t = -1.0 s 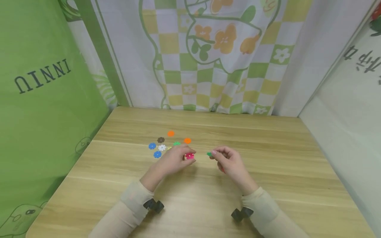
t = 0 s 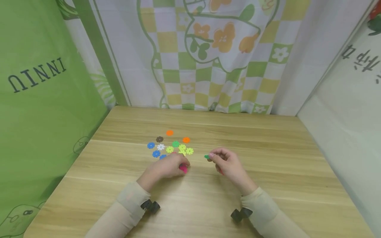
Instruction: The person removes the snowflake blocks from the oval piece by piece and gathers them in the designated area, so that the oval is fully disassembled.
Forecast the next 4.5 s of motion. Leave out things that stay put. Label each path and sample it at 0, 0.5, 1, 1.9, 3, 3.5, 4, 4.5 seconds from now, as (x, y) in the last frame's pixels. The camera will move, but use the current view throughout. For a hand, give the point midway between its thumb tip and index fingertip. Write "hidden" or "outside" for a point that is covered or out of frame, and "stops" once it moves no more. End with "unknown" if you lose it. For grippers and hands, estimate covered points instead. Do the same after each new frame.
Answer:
dark green snowflake block: (207, 157) (206, 158) (204, 159) (202, 156) (202, 154) (202, 153) (198, 150) (199, 150)
left hand: (190, 169) (196, 161) (206, 160) (207, 159) (205, 157) (205, 156) (202, 153) (203, 152)

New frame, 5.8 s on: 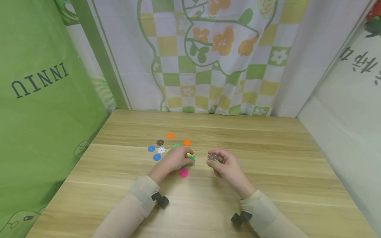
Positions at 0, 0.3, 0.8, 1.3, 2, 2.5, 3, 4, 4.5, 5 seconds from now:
brown snowflake block: (212, 157) (212, 157) (211, 157) (210, 158) (204, 155) (203, 158) (203, 158) hidden hidden (194, 170)
left hand: (196, 158) (196, 157) (199, 154) (208, 158) (205, 157) (209, 155) (209, 157) (202, 166) (200, 166) (206, 158)

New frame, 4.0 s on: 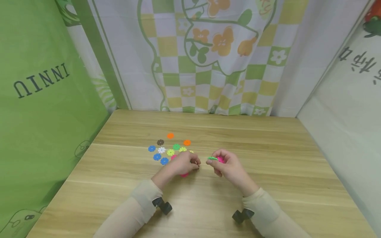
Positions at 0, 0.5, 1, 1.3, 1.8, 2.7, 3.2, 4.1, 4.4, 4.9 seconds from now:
light green snowflake block: (213, 158) (211, 159) (211, 161) (212, 161) (205, 158) (202, 158) (203, 157) (202, 160) stops
bright pink snowflake block: (221, 159) (220, 161) (220, 161) (219, 162) (213, 158) (211, 160) (213, 159) (217, 157) (216, 159) (214, 159)
left hand: (202, 166) (200, 166) (206, 157) (212, 162) (205, 157) (209, 159) (210, 158) (205, 157) (203, 153) (209, 156)

